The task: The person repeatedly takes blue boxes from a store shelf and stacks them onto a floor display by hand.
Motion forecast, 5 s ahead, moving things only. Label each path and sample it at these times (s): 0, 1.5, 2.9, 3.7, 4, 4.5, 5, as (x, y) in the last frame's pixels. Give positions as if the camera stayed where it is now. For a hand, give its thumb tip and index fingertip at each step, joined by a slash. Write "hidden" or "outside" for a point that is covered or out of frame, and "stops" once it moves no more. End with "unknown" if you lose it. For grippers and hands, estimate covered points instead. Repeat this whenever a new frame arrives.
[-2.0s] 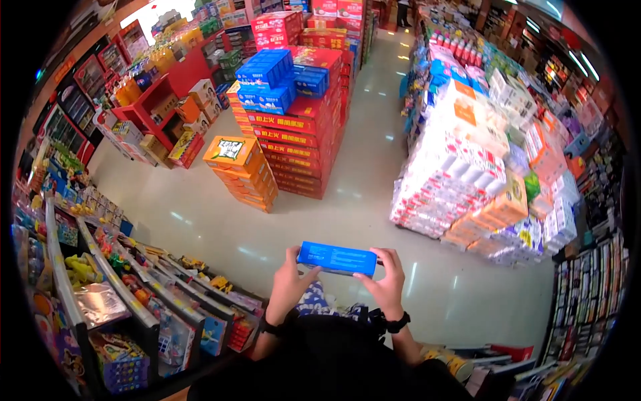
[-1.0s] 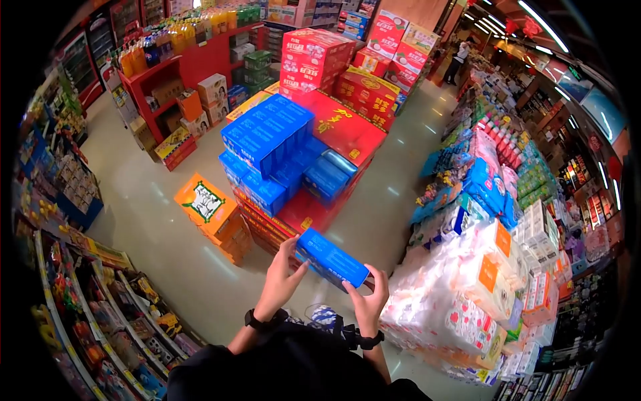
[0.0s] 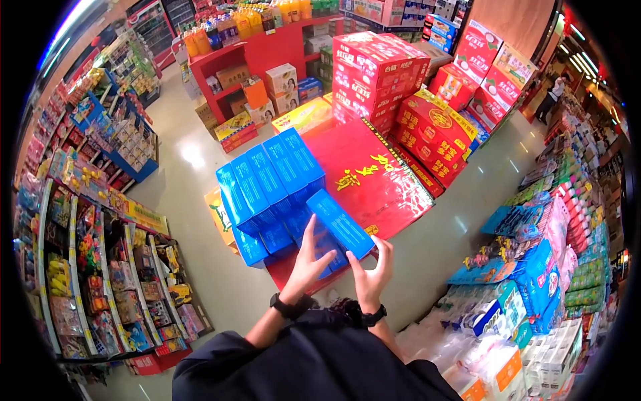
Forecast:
blue mosquito repellent box: (340, 225) (336, 206) (273, 288) hidden hidden hidden hidden
left hand: (335, 254)/(313, 215) (332, 249)/(318, 212) (239, 393)/(230, 384) outside outside outside outside
right hand: (350, 252)/(373, 238) (343, 245)/(366, 228) (218, 384)/(212, 384) outside outside outside outside

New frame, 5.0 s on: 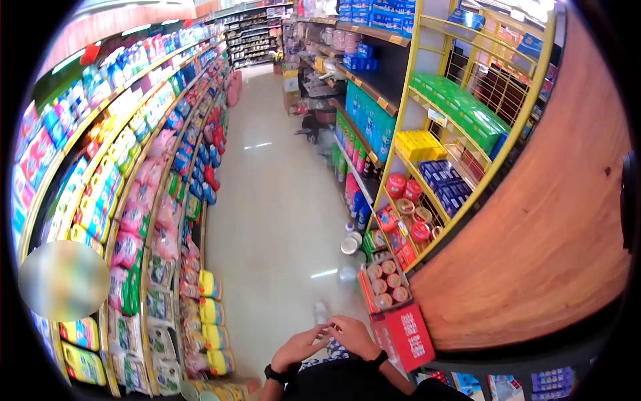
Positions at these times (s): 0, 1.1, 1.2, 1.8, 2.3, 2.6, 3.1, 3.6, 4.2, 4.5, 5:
blue mosquito repellent box: (352, 62) (352, 62) (352, 62) (352, 62) (352, 62) (352, 62) (347, 64) (335, 85) (289, 136) (277, 171) (272, 235)
left hand: (328, 341)/(328, 329) (307, 133)/(309, 133) (308, 125)/(310, 124) (322, 89)/(326, 89) (337, 62)/(337, 58) (342, 61)/(342, 54) (337, 60)/(341, 55) (328, 76)/(339, 72) (299, 125)/(311, 129) (293, 157)/(302, 165) (294, 216)/(306, 233)
right hand: (330, 327)/(329, 323) (322, 127)/(322, 126) (323, 120)/(324, 120) (333, 90)/(334, 89) (344, 69)/(345, 66) (341, 68)/(348, 62) (338, 65)/(350, 61) (322, 87)/(329, 83) (270, 130)/(268, 134) (261, 165)/(253, 172) (250, 224)/(240, 239)

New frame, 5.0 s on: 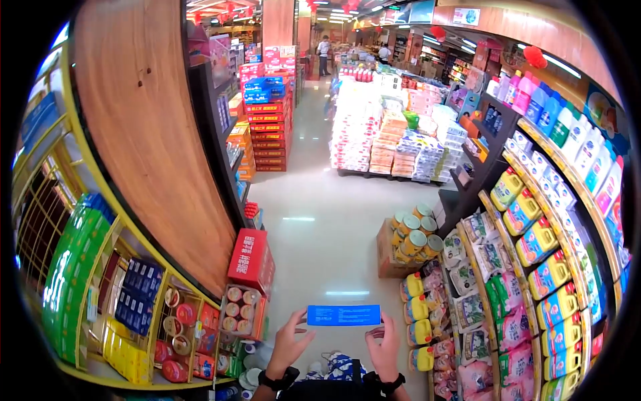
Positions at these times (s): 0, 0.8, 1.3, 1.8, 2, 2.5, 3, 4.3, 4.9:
blue mosquito repellent box: (344, 315) (337, 177) (326, 131) (304, 118) (301, 103) (296, 96) (288, 86) (274, 83) (274, 84)
left hand: (314, 331)/(306, 308) (321, 182)/(315, 171) (314, 134)/(310, 127) (295, 121)/(288, 118) (294, 103)/(289, 100) (289, 96)/(285, 92) (282, 87)/(279, 84) (275, 83)/(266, 82) (276, 84)/(268, 84)
right hand: (367, 334)/(379, 312) (355, 188)/(360, 175) (340, 138)/(343, 131) (316, 119)/(317, 114) (312, 106)/(314, 101) (306, 99)/(306, 95) (297, 90)/(298, 86) (283, 85)/(283, 83) (282, 85)/(283, 84)

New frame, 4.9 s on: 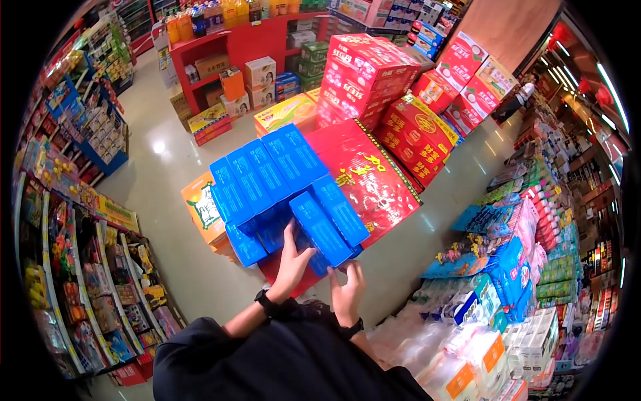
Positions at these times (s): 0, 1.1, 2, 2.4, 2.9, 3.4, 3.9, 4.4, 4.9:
left hand: (314, 251)/(296, 216) (312, 247)/(301, 216) (308, 249)/(302, 218) (299, 270)/(312, 256) (286, 320)/(280, 306) (270, 370)/(259, 356) outside outside outside
right hand: (329, 269)/(339, 265) (329, 264)/(342, 260) (331, 261)/(344, 254) (319, 279)/(321, 277) (296, 302)/(294, 298) (267, 357)/(263, 349) outside outside outside

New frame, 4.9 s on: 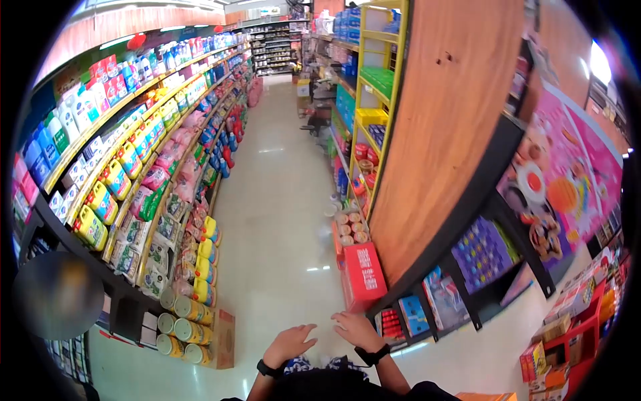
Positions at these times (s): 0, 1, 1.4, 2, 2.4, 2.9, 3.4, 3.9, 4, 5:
blue mosquito repellent box: hidden (347, 69) (347, 69) (347, 69) (347, 69) (347, 69) (347, 69) (347, 69) (345, 69) (315, 87)
left hand: (317, 340)/(315, 325) (274, 197)/(275, 198) (283, 155)/(285, 155) (292, 109)/(296, 111) (302, 97)/(307, 98) (320, 73)/(323, 72) (335, 67)/(336, 62) (339, 67)/(341, 63) (337, 66)/(338, 63) (321, 83)/(326, 85)
right hand: (334, 329)/(333, 320) (283, 196)/(283, 194) (290, 149)/(290, 147) (306, 111)/(308, 111) (314, 99)/(315, 99) (328, 77)/(329, 77) (338, 70)/(338, 68) (339, 72)/(342, 69) (338, 72)/(341, 69) (302, 85)/(304, 81)

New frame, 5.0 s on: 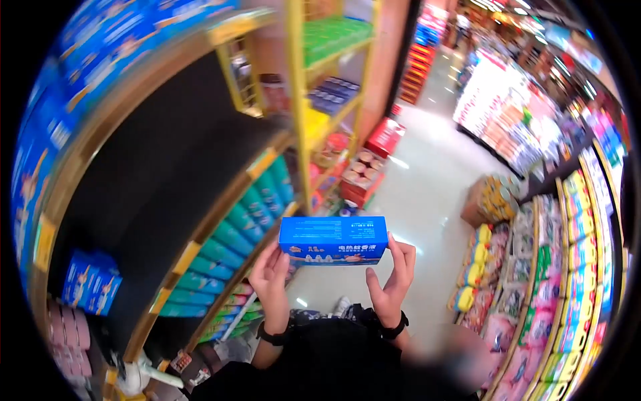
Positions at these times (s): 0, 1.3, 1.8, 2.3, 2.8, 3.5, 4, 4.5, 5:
blue mosquito repellent box: (333, 241) (486, 149) (483, 115) (480, 93) (467, 81) (455, 55) (448, 45) (439, 39) (434, 35)
left hand: (286, 256)/(276, 239) (482, 143)/(480, 134) (489, 115)/(482, 107) (472, 86)/(469, 87) (458, 76)/(457, 75) (451, 51)/(447, 50) (443, 41)/(441, 40) (435, 36)/(432, 34) (432, 32)/(428, 29)
right hand: (370, 271)/(388, 235) (497, 161)/(501, 157) (486, 123)/(489, 117) (484, 96)/(486, 92) (473, 84)/(478, 81) (460, 58)/(464, 55) (452, 48)/(456, 46) (444, 40)/(447, 38) (440, 36)/(443, 35)

